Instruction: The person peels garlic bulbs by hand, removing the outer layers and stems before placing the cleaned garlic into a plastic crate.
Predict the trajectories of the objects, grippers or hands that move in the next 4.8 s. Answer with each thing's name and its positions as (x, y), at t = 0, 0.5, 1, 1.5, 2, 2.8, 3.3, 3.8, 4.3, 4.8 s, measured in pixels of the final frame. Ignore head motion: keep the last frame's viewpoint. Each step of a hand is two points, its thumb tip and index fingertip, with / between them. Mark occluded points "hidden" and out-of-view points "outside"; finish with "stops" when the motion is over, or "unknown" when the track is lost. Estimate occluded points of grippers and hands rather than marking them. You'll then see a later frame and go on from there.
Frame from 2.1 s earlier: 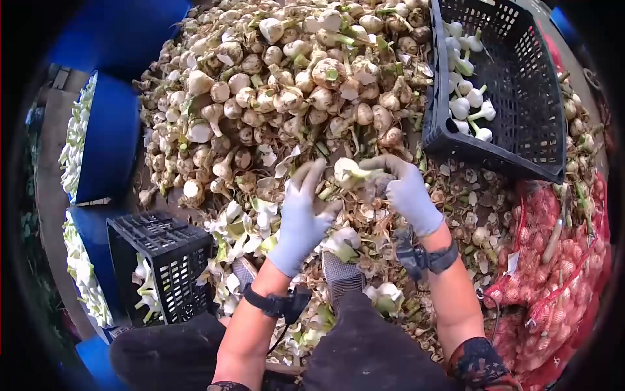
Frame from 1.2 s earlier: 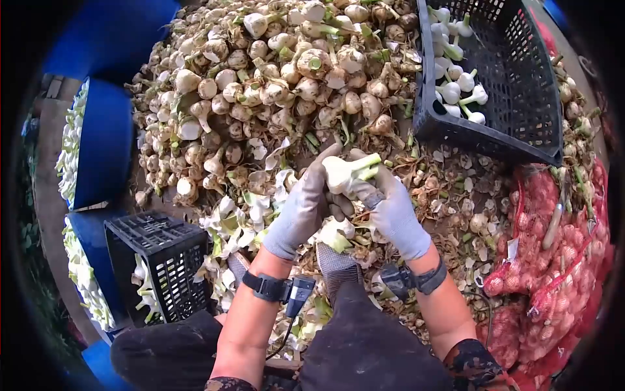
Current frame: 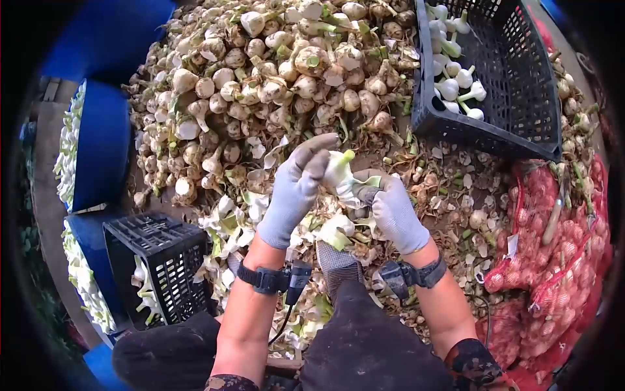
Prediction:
garlic bulb with green stem: (332, 169) (299, 150) (394, 67) (477, 73) stops
garlic bulb with green stem: (381, 121) (381, 121) (381, 121) (354, 170) (345, 181) (340, 174) (310, 99) (456, 59) (488, 109) (488, 109)
large garlic bulb with thick stem: (368, 103) (368, 103) (368, 103) (368, 103) (368, 103) (368, 103) (368, 103) (373, 124) (375, 135) (346, 188)
left hand: (333, 159)/(334, 141) (274, 139)/(302, 128) (394, 53)/(406, 51) (359, 180)/(357, 152) (355, 197)/(350, 157) (355, 164)/(350, 156) (278, 85)/(311, 80) (419, 33)/(428, 20) (370, 148)/(373, 125) (351, 207)/(346, 167)
right hand: (359, 196)/(347, 179) (367, 275)/(346, 273) (370, 216)/(348, 203) (377, 166)/(373, 154) (363, 179)/(360, 184) (367, 191)/(358, 183) (374, 237)/(378, 217) (361, 202)/(351, 191) (402, 157)/(399, 147) (363, 179)/(357, 184)

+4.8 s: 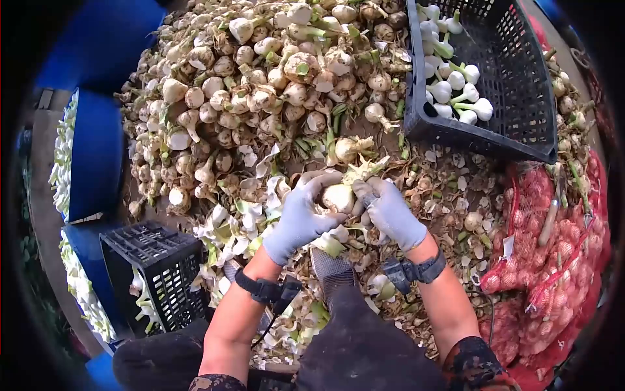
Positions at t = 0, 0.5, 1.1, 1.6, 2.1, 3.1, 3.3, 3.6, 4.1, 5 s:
large garlic bulb with thick stem: (338, 197) (314, 210) (297, 204) (295, 221) (278, 223) hidden hidden hidden hidden hidden
garlic bulb with long stem: (347, 150) (347, 150) (347, 150) (347, 150) (347, 150) (321, 201) (321, 202) (321, 195) (331, 204) (309, 192)
left hand: (343, 216)/(337, 176) (330, 226)/(319, 178) (308, 217)/(294, 173) (307, 208)/(308, 193) (252, 193)/(288, 185) (328, 216)/(320, 178) (331, 216)/(323, 181) (311, 193)/(326, 169) (345, 207)/(335, 182) (285, 167)/(308, 164)
right hand: (354, 187)/(349, 192) (340, 199)/(331, 203) (324, 214)/(321, 203) (325, 245)/(315, 233) (313, 227)/(303, 193) (332, 189)/(329, 194) (337, 197)/(333, 197) (345, 202)/(343, 189) (348, 226)/(335, 212) (346, 284)/(324, 275)

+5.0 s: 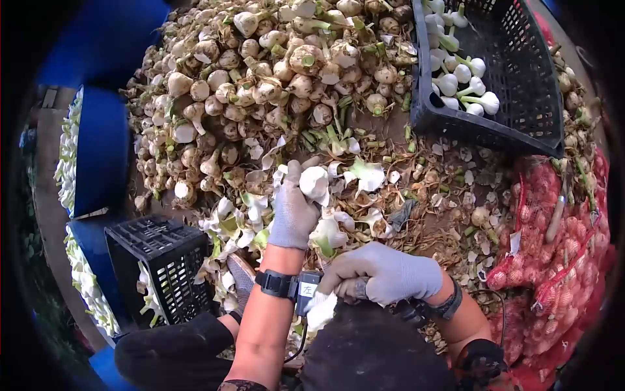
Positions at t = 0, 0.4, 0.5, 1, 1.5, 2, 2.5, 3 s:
garlic bulb with long stem: (314, 182) (519, 43) (490, 55) stops
small garlic bulb with stem: (376, 104) (379, 101) (372, 109) (339, 174) (333, 177) (334, 185) (344, 185) (298, 145)
left hand: (291, 158)/(314, 156) (322, 79)/(317, 66) (333, 127)/(323, 103) (352, 189)/(345, 152) (336, 174)/(339, 160) (352, 196)/(349, 180) (357, 204)/(357, 172) (279, 125)/(295, 122)
right hand: (351, 276)/(330, 267) (377, 125)/(375, 103) (374, 126)/(369, 107) (353, 168)/(347, 173) (350, 187)/(346, 175) (366, 195)/(357, 178) (369, 205)/(360, 185) (380, 221)/(385, 200)

